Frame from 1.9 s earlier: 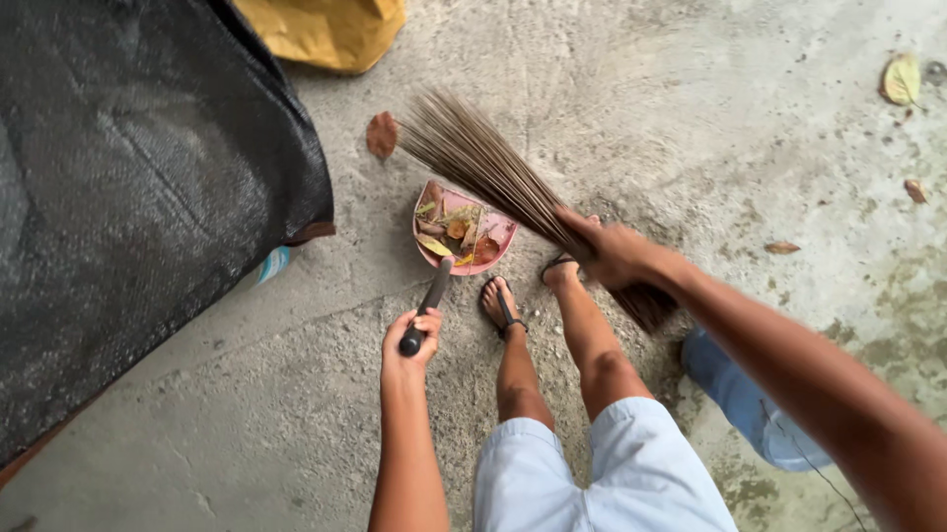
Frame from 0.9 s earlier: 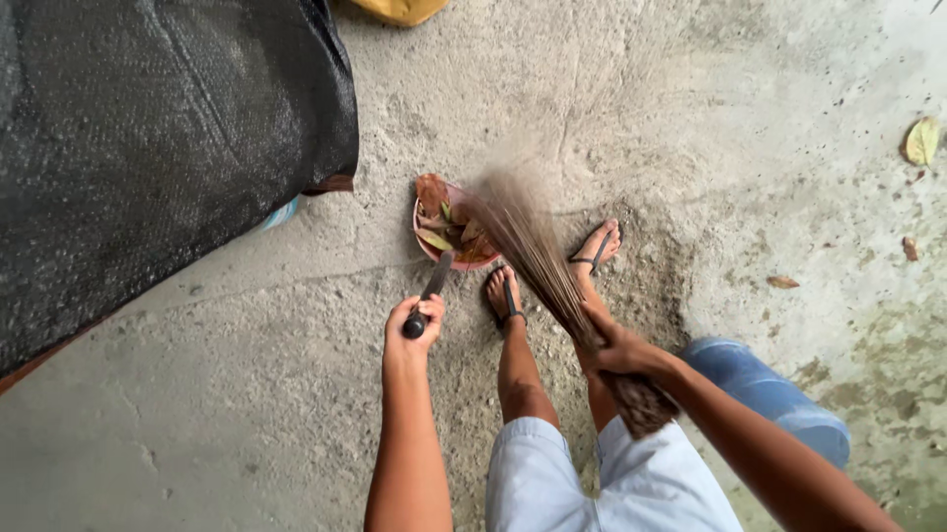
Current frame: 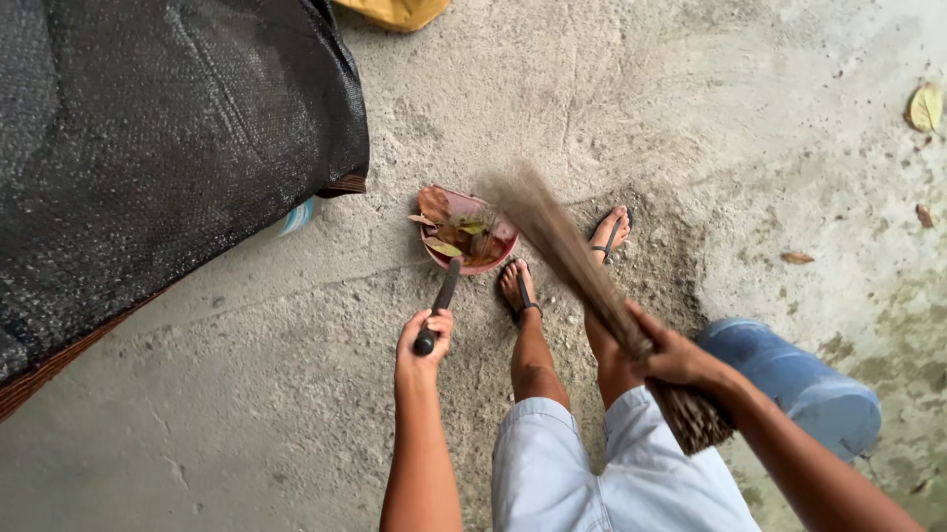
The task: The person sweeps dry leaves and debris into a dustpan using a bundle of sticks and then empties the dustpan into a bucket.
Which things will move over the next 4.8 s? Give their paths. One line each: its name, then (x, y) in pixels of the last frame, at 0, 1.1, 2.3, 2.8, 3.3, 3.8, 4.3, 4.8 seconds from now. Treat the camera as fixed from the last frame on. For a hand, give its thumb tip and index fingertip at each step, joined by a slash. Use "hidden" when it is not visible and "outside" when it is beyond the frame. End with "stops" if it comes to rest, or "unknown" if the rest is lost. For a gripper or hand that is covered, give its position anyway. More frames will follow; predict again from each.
stick broom: (607, 307) (825, 518) outside outside outside outside (831, 402) (868, 382)
long-handled pink dustpan: (462, 244) (799, 310) outside outside outside (916, 384) (766, 224) (909, 204)
pile of dry leaves: (457, 235) (675, 188) (823, 414) (794, 409) stops
left hand: (429, 307)/(444, 310) (632, 409)/(638, 376) outside outside outside (720, 453)/(735, 401) (668, 289)/(659, 247) (816, 241)/(806, 226)
right hand: (633, 371)/(630, 301) outside outside outside outside outside (828, 407)/(801, 408) (878, 409)/(857, 387)

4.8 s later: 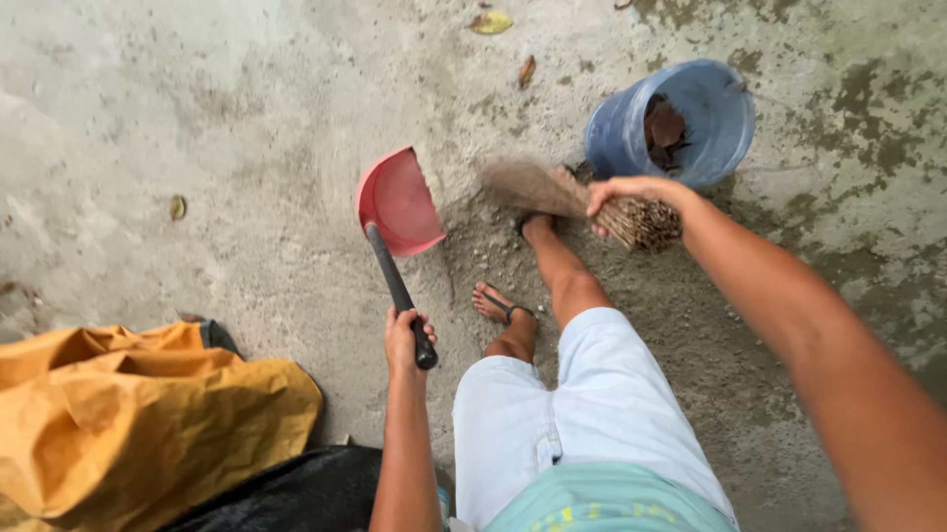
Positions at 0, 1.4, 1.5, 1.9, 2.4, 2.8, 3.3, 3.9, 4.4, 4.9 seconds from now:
stick broom: (574, 199) outside outside outside outside outside outside outside outside outside
long-handled pink dustpan: (397, 211) outside outside outside outside outside outside outside outside outside
left hand: (413, 311)/(406, 305) outside outside outside outside outside outside outside outside outside
right hand: (594, 210)/(587, 193) outside/(618, 4) outside outside outside outside outside outside outside outside

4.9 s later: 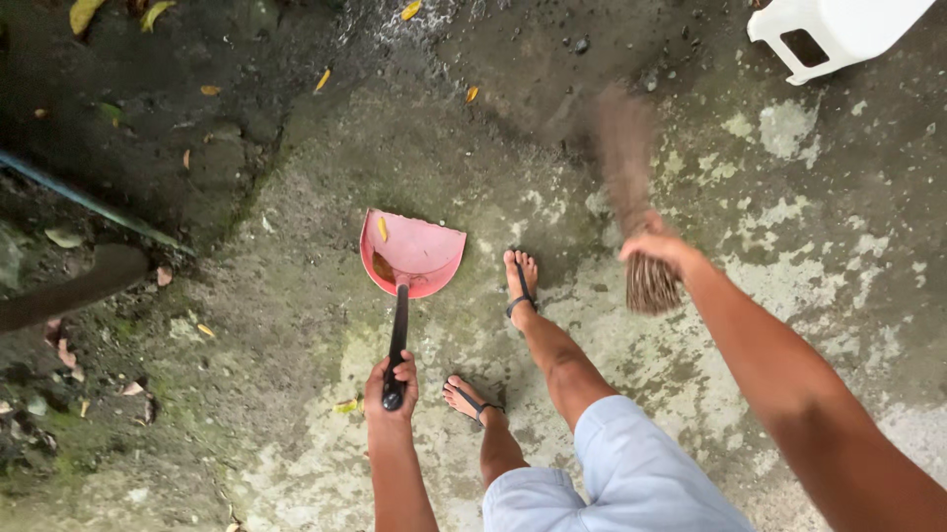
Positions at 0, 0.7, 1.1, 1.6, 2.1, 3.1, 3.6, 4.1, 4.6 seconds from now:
stick broom: (633, 199) (508, 217) (509, 46) (461, 146) (391, 188) (337, 209) (394, 171) (312, 450) (284, 408)
long-handled pink dustpan: (410, 262) (390, 245) (370, 252) (334, 262) (286, 283) (273, 318) (274, 370) (274, 434) (269, 467)
pile of dry leaves: (382, 266) (364, 255) (346, 265) (312, 278) (266, 300) (261, 342) (266, 396) (264, 449) (262, 490)
left hand: (387, 358)/(402, 352) (366, 338)/(381, 329) (355, 360)/(371, 346) (333, 369)/(350, 355) (295, 383)/(312, 363) (298, 398)/(307, 377) (327, 443)/(335, 426) (306, 490)/(316, 476) (294, 517)/(299, 509)
right hand: (622, 258)/(647, 230) (565, 275)/(543, 215) (539, 127)/(542, 60) (554, 197)/(502, 134) (467, 218)/(433, 168) (388, 240)/(364, 191) (439, 224)/(428, 155) (353, 476)/(347, 416) (313, 442)/(295, 391)

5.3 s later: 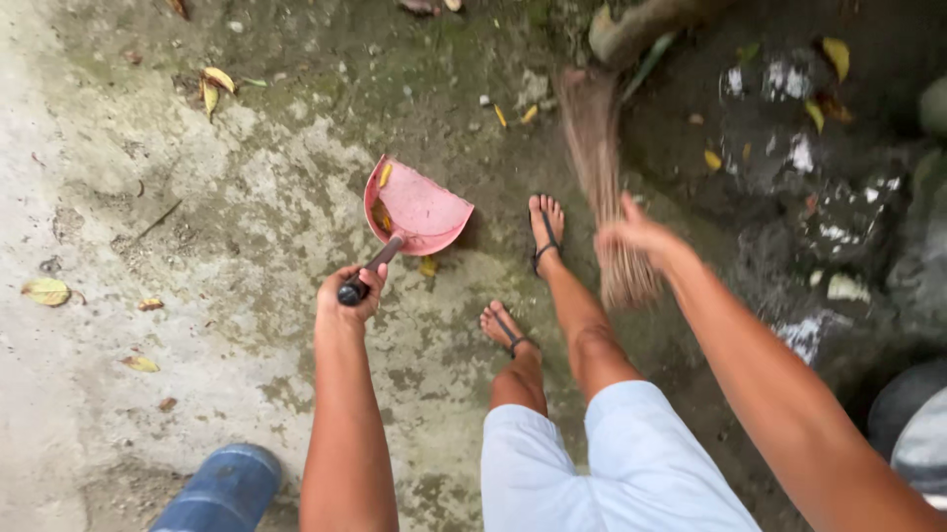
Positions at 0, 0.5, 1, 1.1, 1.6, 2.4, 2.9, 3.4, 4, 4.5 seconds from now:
stick broom: (604, 189) (553, 196) (603, 46) (593, 30) outside outside outside outside outside outside
long-handled pink dustpan: (413, 214) (404, 190) (378, 153) (367, 134) (287, 16) outside outside outside outside outside
pile of dry leaves: (382, 216) (371, 189) (344, 158) (332, 138) (248, 10) outside outside outside outside outside
left hand: (355, 265)/(376, 270) (361, 245)/(377, 248) (334, 246)/(357, 243) (322, 227)/(347, 225) (231, 95)/(259, 100) (166, 36)/(197, 47) (159, 36)/(186, 47) (152, 60)/(182, 68) (123, 31)/(150, 40) (105, 41)/(137, 50)
right hand: (604, 238)/(627, 193) (572, 259)/(577, 198) (663, 128)/(643, 45) (660, 105)/(637, 33) outside outside (348, 20)/outside outside outside outside

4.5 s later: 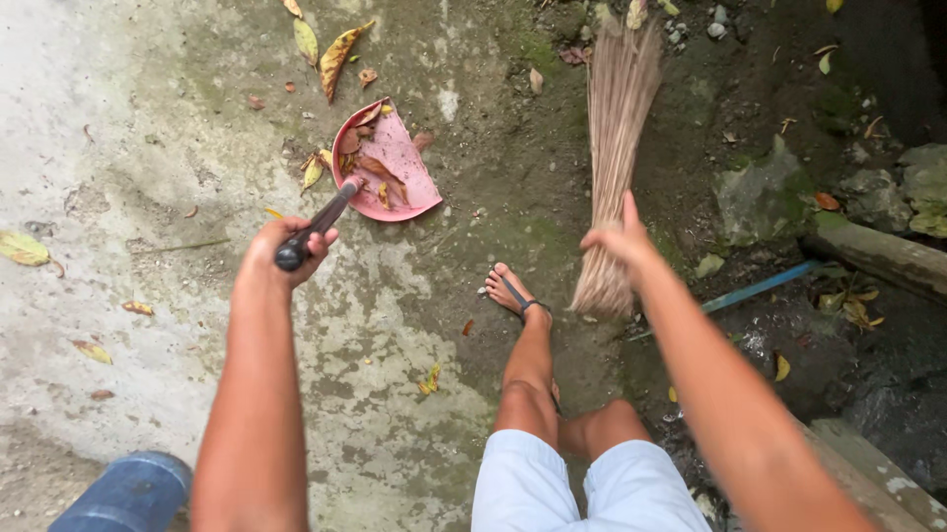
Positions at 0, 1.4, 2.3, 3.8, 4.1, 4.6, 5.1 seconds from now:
stick broom: (613, 170) (442, 256) outside (340, 102) (351, 177) (382, 116) (534, 127)
long-handled pink dustpan: (379, 170) (331, 170) (364, 206) (430, 198) (454, 200) (468, 208) (493, 215)
pile of dry leaves: (365, 160) (332, 167) (401, 211) (444, 184) (465, 185) (481, 190) (517, 207)
left hand: (302, 223)/(321, 229) (265, 221)/(276, 221) (383, 284)/(398, 263) (510, 235)/(508, 210) (530, 232)/(527, 209) (562, 228)/(559, 204) (558, 220)/(557, 201)
right hand: (589, 247)/(631, 196) (441, 333)/(462, 267) outside (395, 14)/(328, 77) (410, 127)/(358, 150) (430, 42)/(369, 80) (613, 44)/(525, 84)

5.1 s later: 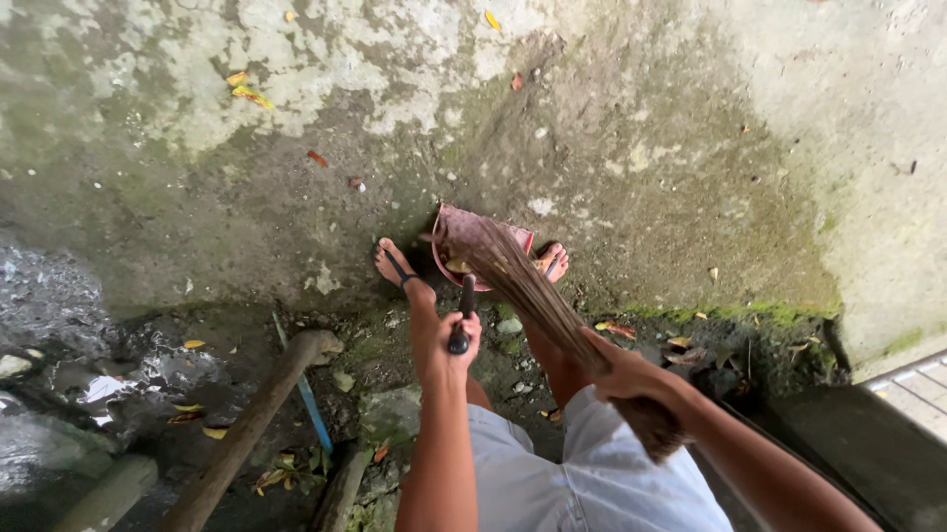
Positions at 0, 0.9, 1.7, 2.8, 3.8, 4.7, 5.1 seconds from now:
stick broom: (555, 325) (523, 14) hidden hidden outside (226, 53) outside
long-handled pink dustpan: (473, 254) outside hidden hidden hidden outside outside
pile of dry leaves: (459, 259) outside outside outside outside hidden hidden
left hand: (460, 308)/(475, 309) (253, 109)/(279, 116) outside outside unknown
right hand: (600, 392)/(583, 325) (585, 196)/(587, 25) unknown

